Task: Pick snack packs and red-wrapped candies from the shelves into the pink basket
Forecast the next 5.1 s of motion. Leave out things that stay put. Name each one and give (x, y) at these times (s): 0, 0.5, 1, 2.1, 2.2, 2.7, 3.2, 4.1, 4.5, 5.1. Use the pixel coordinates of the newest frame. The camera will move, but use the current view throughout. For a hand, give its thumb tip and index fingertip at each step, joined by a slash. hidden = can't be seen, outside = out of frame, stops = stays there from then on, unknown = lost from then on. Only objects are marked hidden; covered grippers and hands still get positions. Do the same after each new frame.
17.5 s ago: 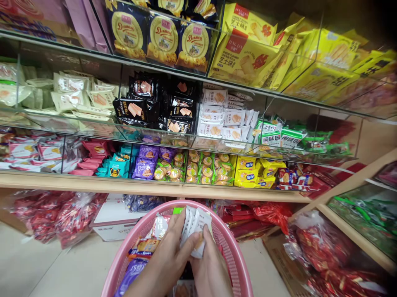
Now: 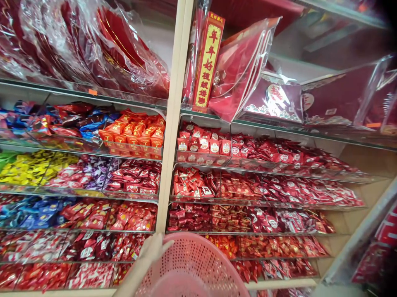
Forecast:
pink plastic basket: (189, 279) (182, 266) (184, 259) (180, 264) (178, 264) (182, 268) (186, 280) (188, 284) (186, 279) (190, 274)
red-wrapped candy: hidden hidden hidden hidden hidden (186, 184) (191, 191) (175, 264) (175, 261) (177, 259)
left hand: (172, 239)/(164, 243) (162, 232)/(155, 238) (168, 228)/(162, 230) (167, 230)/(160, 234) stops

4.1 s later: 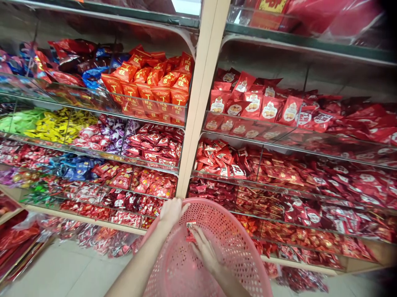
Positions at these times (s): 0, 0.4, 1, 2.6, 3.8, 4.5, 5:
pink plastic basket: (205, 256) (204, 251) (207, 247) (208, 254) (208, 242) (209, 251) (211, 252)
red-wrapped candy: hidden hidden hidden hidden (222, 158) (224, 171) (201, 231)
right hand: (195, 244)/(189, 228) (196, 240)/(192, 220) (206, 175)/(205, 162) (204, 217)/(205, 223) (220, 165)/(219, 166) (232, 178)/(229, 175) (202, 233)/(198, 236)

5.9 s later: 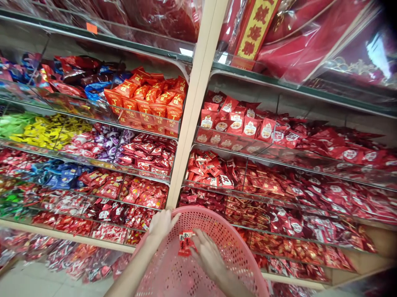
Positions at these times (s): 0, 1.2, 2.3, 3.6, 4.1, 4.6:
red-wrapped candy: hidden (201, 213) hidden hidden hidden (204, 250)
right hand: (194, 246)/(190, 241) (202, 218)/(206, 216) unknown

